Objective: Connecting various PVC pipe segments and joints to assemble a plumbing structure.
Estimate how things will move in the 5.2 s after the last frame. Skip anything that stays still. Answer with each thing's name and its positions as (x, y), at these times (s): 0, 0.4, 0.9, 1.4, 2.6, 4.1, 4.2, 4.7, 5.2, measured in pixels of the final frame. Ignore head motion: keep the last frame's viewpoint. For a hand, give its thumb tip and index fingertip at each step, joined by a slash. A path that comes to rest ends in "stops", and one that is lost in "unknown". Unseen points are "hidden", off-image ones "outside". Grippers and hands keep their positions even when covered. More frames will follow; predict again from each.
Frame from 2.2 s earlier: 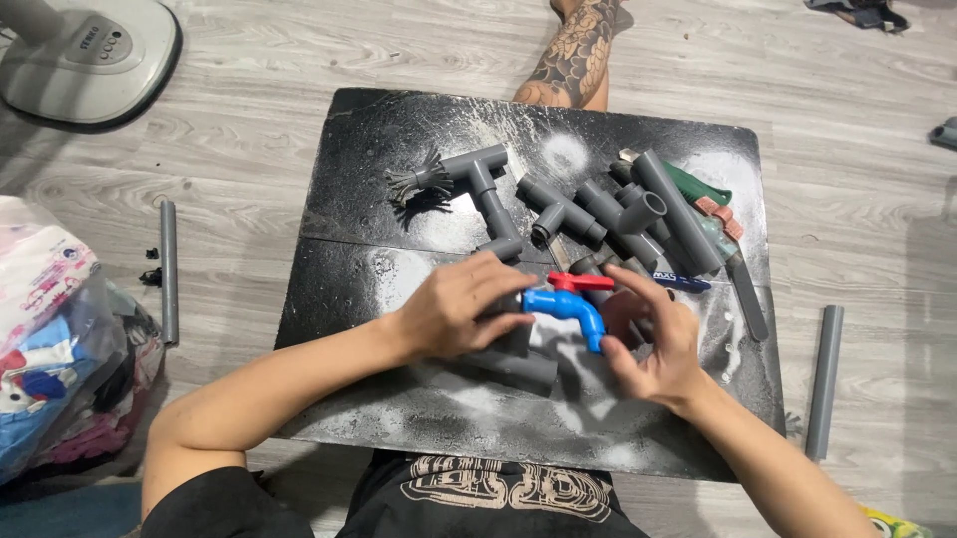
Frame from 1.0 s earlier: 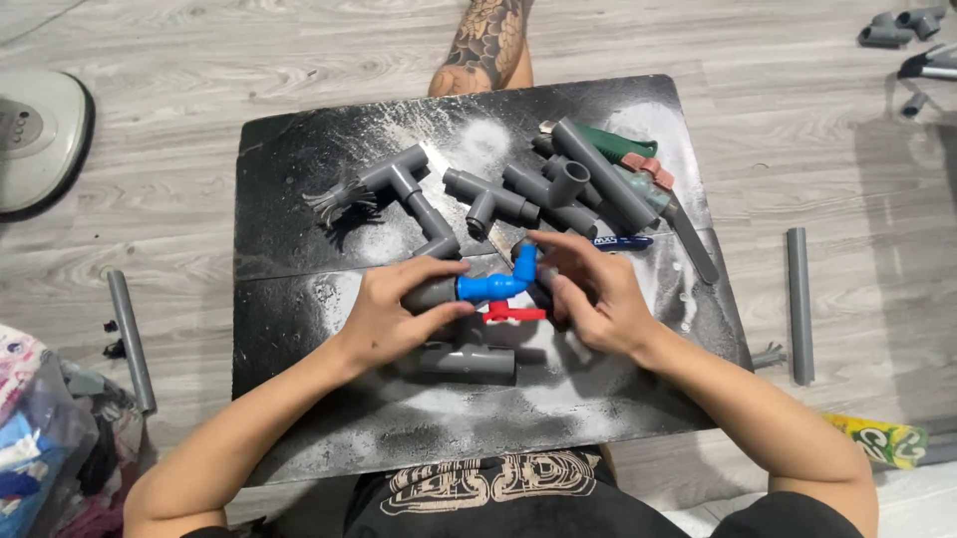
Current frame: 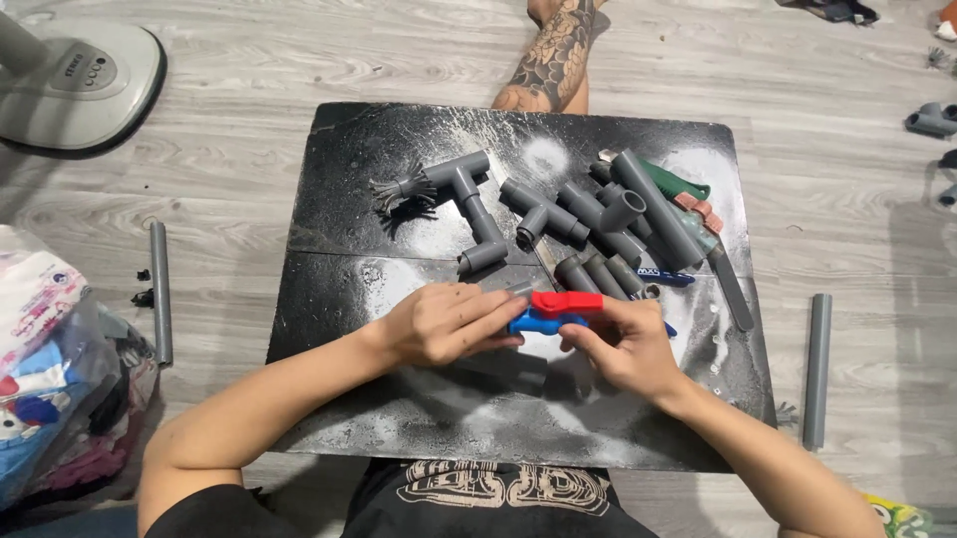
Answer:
blue plastic tap with red handle: (550, 315) (538, 340) (539, 349) (508, 251) (433, 229) (425, 234) stops
gray PVC tee with pipe stub: (606, 220) (606, 220) (606, 220) (606, 220) (606, 220) (606, 220) (606, 220) (607, 218) (550, 288)
short thick gray PVC pipe: (576, 276) (576, 276) (576, 276) (576, 276) (579, 288) (560, 321) stops
left hand: (518, 327)/(525, 302) (508, 354)/(506, 317) (514, 352)/(499, 315) (486, 267)/(475, 240) (433, 261)/(441, 236) (498, 282)/(505, 261) (497, 279)/(504, 258) (493, 273)/(502, 256) (503, 294)/(488, 210)
right hand: (558, 328)/(561, 323) (554, 348)/(548, 320) (554, 360)/(550, 328) (574, 297)/(573, 273) (592, 281)/(580, 261) (579, 272)/(614, 233) (579, 273)/(613, 237) (591, 270)/(602, 246) (580, 328)/(566, 328)

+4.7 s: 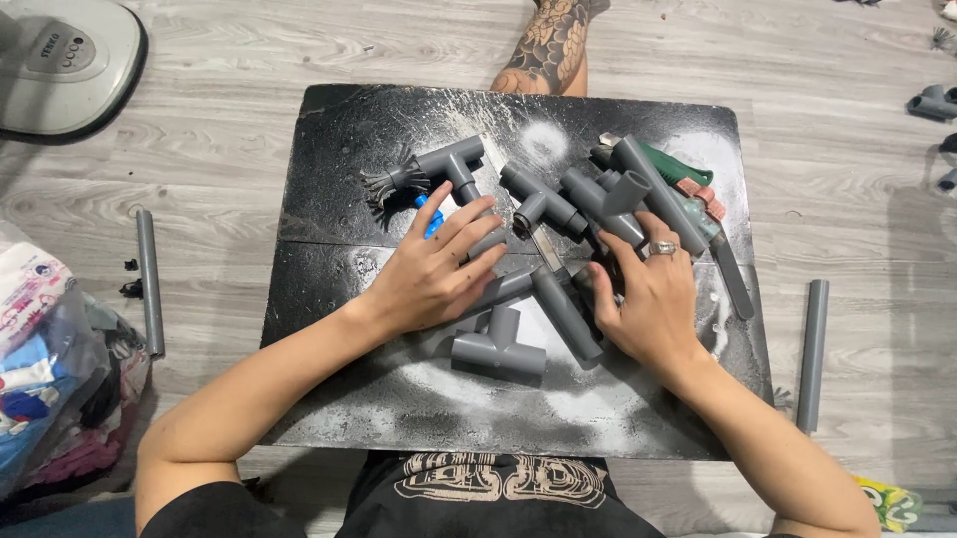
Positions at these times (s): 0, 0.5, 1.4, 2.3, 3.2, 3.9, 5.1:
gray PVC tee with pipe stub: (610, 205) (551, 277) (440, 227) (482, 302) (481, 330) (478, 320) (475, 341)
large gray PVC tee: (499, 351) (499, 351) (497, 354) (578, 260) (572, 304) (572, 326) (568, 344)
left hand: (493, 261)/(501, 244) (503, 283)/(487, 196) (419, 206)/(450, 168) (503, 287)/(531, 261) (500, 332)/(533, 306) (501, 345)/(529, 298) (503, 365)/(526, 324)
right hand: (593, 259)/(604, 234) (580, 318)/(566, 318) (516, 385)/(523, 334) (627, 282)/(586, 270) (586, 322)/(567, 272) (587, 333)/(585, 297) (582, 361)/(554, 361)

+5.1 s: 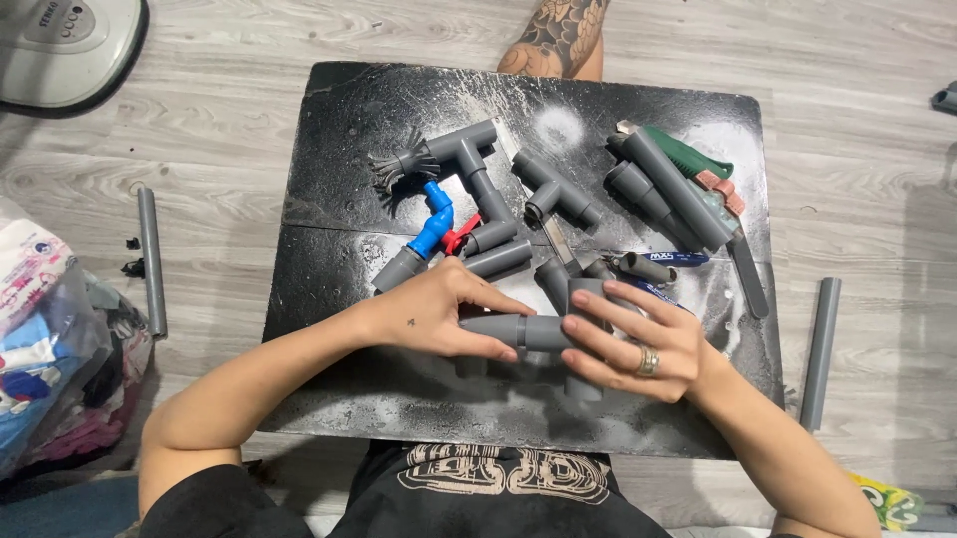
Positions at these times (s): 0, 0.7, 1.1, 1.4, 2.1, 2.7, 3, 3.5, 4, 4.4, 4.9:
gray PVC tee with pipe stub: (481, 330) (492, 348) (506, 339) (499, 342) (487, 328) (502, 367) (505, 367) (505, 366) (504, 361) (478, 266) (472, 191)
large gray PVC tee: (577, 336) (582, 354) (590, 353) (578, 356) (574, 368) (595, 401) (598, 404) (597, 401) (595, 401) (562, 207) (434, 100)
left hand: (509, 355)/(533, 313) (523, 372)/(535, 328) (525, 358)/(532, 314) (518, 365)/(526, 319) (509, 364)/(513, 307) (515, 392)/(504, 343) (515, 391)/(505, 344) (512, 390)/(500, 345) (516, 383)/(505, 346) (511, 292)/(514, 276) (493, 228)/(488, 169)
right hand: (591, 354)/(562, 353) (595, 354)/(565, 366) (606, 357)/(571, 340) (588, 358)/(560, 347) (589, 368)/(563, 361) (549, 385)/(539, 365) (552, 388)/(542, 367) (552, 387)/(541, 364) (551, 385)/(544, 360) (582, 273)/(632, 218) (554, 298)/(562, 265)

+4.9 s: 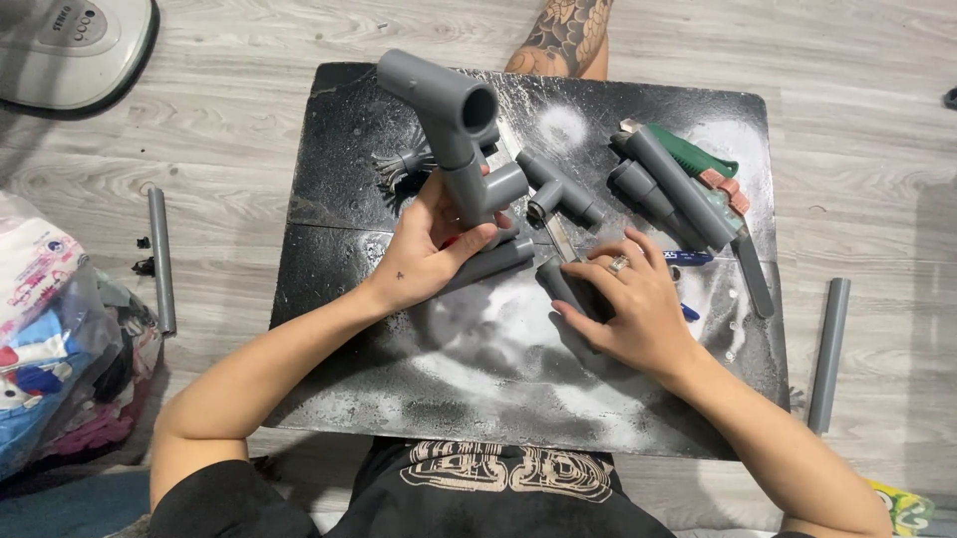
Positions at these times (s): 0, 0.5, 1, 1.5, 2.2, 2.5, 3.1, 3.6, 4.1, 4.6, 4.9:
gray PVC tee with pipe stub: (476, 191) (492, 231) (547, 270) (495, 324) (502, 363) (501, 369) (502, 369) (503, 366) (502, 369) (488, 269) (473, 299)
large gray PVC tee: (438, 102) (603, 229) (526, 292) (589, 377) (593, 403) (593, 405) (595, 408) (593, 408) (594, 407) (586, 241) (604, 326)
left hand: (497, 229)/(492, 169) (496, 254)/(513, 209) (498, 305)/(527, 214) (522, 360)/(536, 302) (537, 394)/(520, 363) (533, 397)/(521, 366) (531, 400)/(541, 371) (528, 399)/(541, 370) (531, 393)/(540, 360) (513, 274)/(516, 243) (516, 319)/(519, 295)
right hand: (557, 298)/(565, 265) (578, 307)/(634, 215) (584, 334)/(584, 326) (563, 353)/(547, 343) (558, 390)/(548, 379) (556, 389)/(543, 384) (554, 389)/(539, 381) (549, 395)/(539, 378) (553, 392)/(543, 378) (557, 312)/(622, 210) (570, 309)/(583, 227)

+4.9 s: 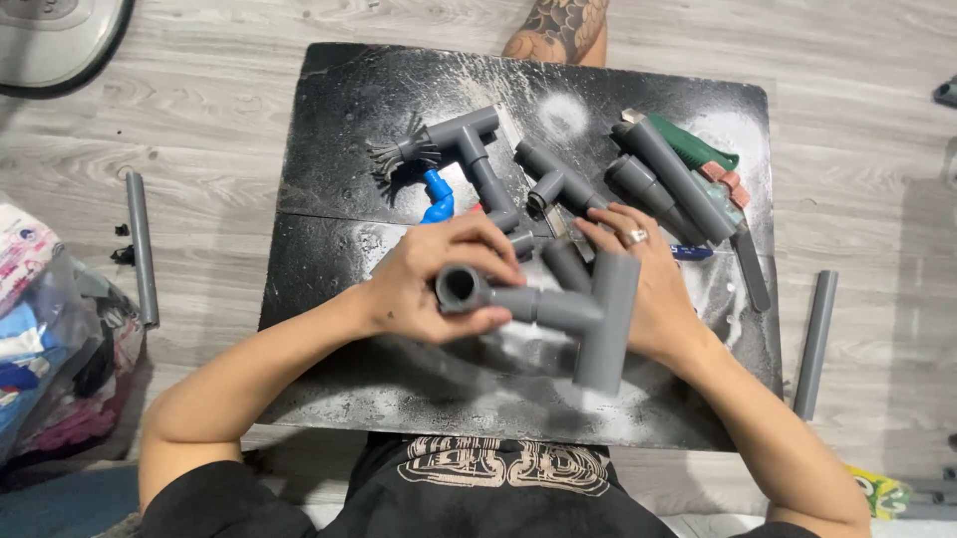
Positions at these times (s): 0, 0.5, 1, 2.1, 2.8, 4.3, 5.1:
gray PVC tee with pipe stub: (467, 291) (479, 320) (497, 325) (462, 216) (464, 204) (408, 194) (463, 208)
large gray PVC tee: (601, 320) (556, 331) (563, 327) (466, 92) (433, 90) (333, 66) (402, 123)
short thick gray PVC pipe: (568, 269) (606, 255) stops
left hand: (512, 312)/(514, 287) (484, 334)/(483, 310) (497, 338)/(488, 311) (493, 260)/(478, 165) (464, 220)/(458, 139) (473, 214)/(434, 136) (485, 229)/(472, 157)
right hand: (565, 300)/(579, 217) (620, 280)/(605, 255) (554, 373)/(553, 301) (589, 265)/(602, 227) (593, 263)/(606, 234) (624, 243)/(618, 232) (685, 217)/(699, 176)

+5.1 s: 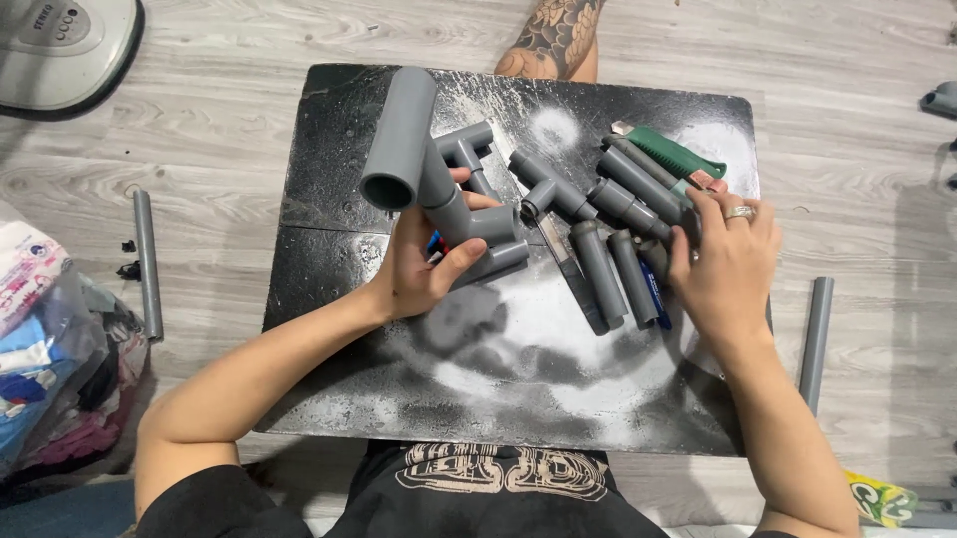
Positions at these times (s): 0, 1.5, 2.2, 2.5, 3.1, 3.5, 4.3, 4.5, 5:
gray PVC tee with pipe stub: (461, 221) (455, 190) (447, 189) (441, 182) (453, 198) (455, 214) (449, 221) (449, 218) (405, 102)
large gray PVC tee: (402, 142) (352, 129) (338, 129) (332, 126) (340, 137) (343, 152) (336, 158) (331, 150) (336, 11)
long gray PVC pipe: (652, 190) (579, 276) (563, 273) (566, 263) (564, 274) (563, 289) (555, 301) (558, 297) (473, 232)
left hand: (482, 241)/(469, 173) (484, 239)/(449, 148) (483, 239)/(443, 143) (473, 228)/(436, 143) (488, 245)/(458, 168) (499, 256)/(491, 201) (496, 267)/(491, 209) (491, 268)/(473, 198) (393, 139)/(402, 82)
right hand: (676, 229)/(687, 190) (625, 270)/(616, 329) (581, 303)/(595, 265) (594, 297)/(606, 258) (581, 301)/(582, 258) (579, 313)/(573, 268) (572, 327)/(566, 284) (566, 322)/(563, 276) (559, 336)/(556, 271)

